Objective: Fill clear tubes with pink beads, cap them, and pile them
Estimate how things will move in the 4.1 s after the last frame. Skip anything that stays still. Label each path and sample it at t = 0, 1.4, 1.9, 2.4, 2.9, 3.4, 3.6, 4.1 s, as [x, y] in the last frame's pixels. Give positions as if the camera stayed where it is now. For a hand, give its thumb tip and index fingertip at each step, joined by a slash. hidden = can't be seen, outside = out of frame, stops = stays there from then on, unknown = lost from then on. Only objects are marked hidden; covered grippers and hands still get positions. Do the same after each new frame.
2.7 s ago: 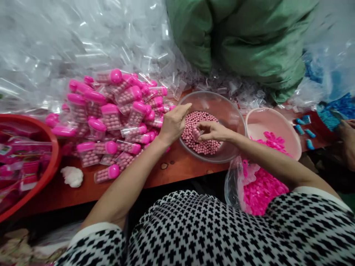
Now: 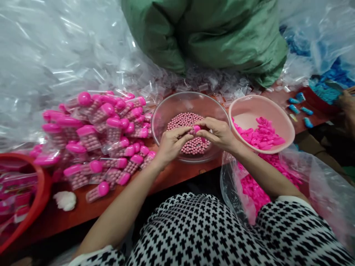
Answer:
clear plastic tube: [190, 132] [187, 136] hidden hidden hidden [41, 118] stops
pink tube cap: [197, 130] [192, 132] hidden hidden hidden [45, 107] stops
clear plastic tube: hidden hidden hidden hidden [191, 120] [205, 127] [182, 129] [174, 123]
right hand: [196, 133]/[192, 129] [193, 130]/[190, 134] [211, 94]/[215, 94] [207, 87]/[214, 91] [193, 123]/[189, 119] [207, 123]/[206, 124] [185, 132]/[184, 132] [178, 137]/[175, 129]

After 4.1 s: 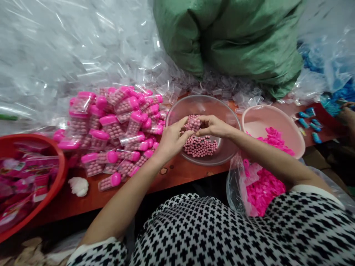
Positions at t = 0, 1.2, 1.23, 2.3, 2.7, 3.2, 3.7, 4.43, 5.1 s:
clear plastic tube: [193, 123] [203, 128] [203, 129] [201, 128] [200, 131] [199, 134] [200, 140] [199, 139] [202, 135]
pink tube cap: hidden hidden hidden [210, 126] [205, 130] [205, 132] [205, 139] [203, 135] [207, 130]
left hand: [192, 130]/[192, 117] [210, 129]/[202, 125] [210, 129]/[202, 125] [205, 127]/[199, 125] [203, 131]/[200, 128] [201, 134]/[205, 129] [203, 140]/[208, 137] [198, 137]/[201, 132] [199, 132]/[204, 128]
right hand: [195, 137]/[193, 129] [241, 128]/[242, 127] [240, 128]/[241, 127] [209, 127]/[205, 120] [206, 134]/[202, 126] [206, 136]/[201, 131] [209, 143]/[202, 139] [217, 130]/[204, 126] [202, 127]/[196, 131]

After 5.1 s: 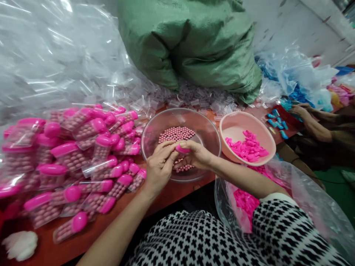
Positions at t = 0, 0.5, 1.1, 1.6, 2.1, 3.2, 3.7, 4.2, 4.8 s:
clear plastic tube: [179, 154] [136, 146] [69, 134] stops
pink tube cap: [183, 149] [140, 139] [75, 125] stops
clear plastic tube: hidden hidden [202, 104] [188, 133] [160, 145] [188, 145] [192, 142] [191, 146] [185, 147]
pink tube cap: hidden hidden hidden hidden hidden hidden hidden [234, 128] [198, 136]
right hand: [178, 146]/[174, 149] [198, 109]/[204, 110] [199, 113]/[197, 101] [191, 142]/[185, 131] [167, 151]/[160, 152] [195, 149]/[198, 147] [213, 141]/[212, 142] [233, 135]/[231, 133] [196, 150]/[196, 149]

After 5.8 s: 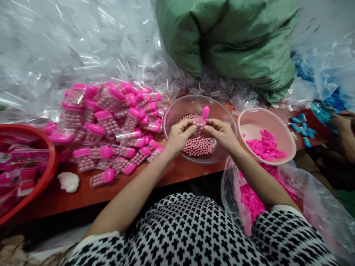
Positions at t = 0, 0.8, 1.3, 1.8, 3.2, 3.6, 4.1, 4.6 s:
clear plastic tube: [199, 126] [200, 128] [197, 127] [196, 130] [190, 125] [183, 124] [151, 108] [119, 92]
pink tube cap: [205, 115] [204, 117] [200, 119] [201, 124] [193, 117] [187, 117] [159, 104] [131, 92]
left hand: [201, 126]/[199, 123] [201, 129]/[203, 125] [197, 130]/[201, 125] [197, 132]/[202, 128] [191, 124]/[192, 121] [191, 122]/[189, 120] unknown
right hand: [204, 127]/[200, 124] [206, 129]/[203, 124] [203, 130]/[202, 126] [202, 133]/[203, 132] [188, 137]/[192, 110] [184, 136]/[186, 110] [219, 93]/[218, 91] [218, 91]/[217, 82]

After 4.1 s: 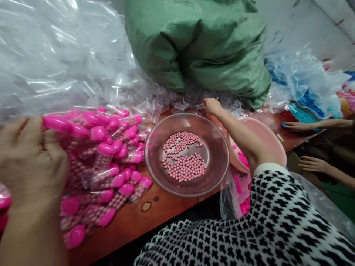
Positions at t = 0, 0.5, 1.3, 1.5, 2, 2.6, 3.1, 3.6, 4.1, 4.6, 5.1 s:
clear plastic tube: [128, 141] [84, 126] stops
pink tube cap: [137, 135] [102, 124] stops
clear plastic tube: hidden [204, 102] [195, 165] [190, 168] [200, 146] [180, 168] [189, 157] [197, 162] [195, 163] [194, 161] [196, 167]
right hand: [205, 106]/[204, 104] [204, 106]/[202, 96] [199, 165]/[189, 152] [200, 171]/[189, 156] [206, 149]/[204, 148] [183, 172]/[177, 167] [192, 163]/[188, 148] [202, 161]/[198, 155] [235, 148]/[233, 145] [244, 139]/[244, 141] unknown

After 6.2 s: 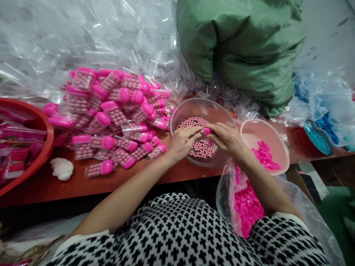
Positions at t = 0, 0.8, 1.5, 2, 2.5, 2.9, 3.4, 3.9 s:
clear plastic tube: [201, 133] [203, 134] [200, 136] [159, 115] [107, 90] stops
pink tube cap: [207, 131] [205, 126] [204, 132] [162, 108] [109, 79] stops
clear plastic tube: hidden hidden hidden hidden hidden [202, 129] [189, 126] [207, 129]
right hand: [207, 137]/[202, 127] [223, 137]/[213, 128] [209, 125]/[197, 129] [225, 99]/[230, 103] unknown

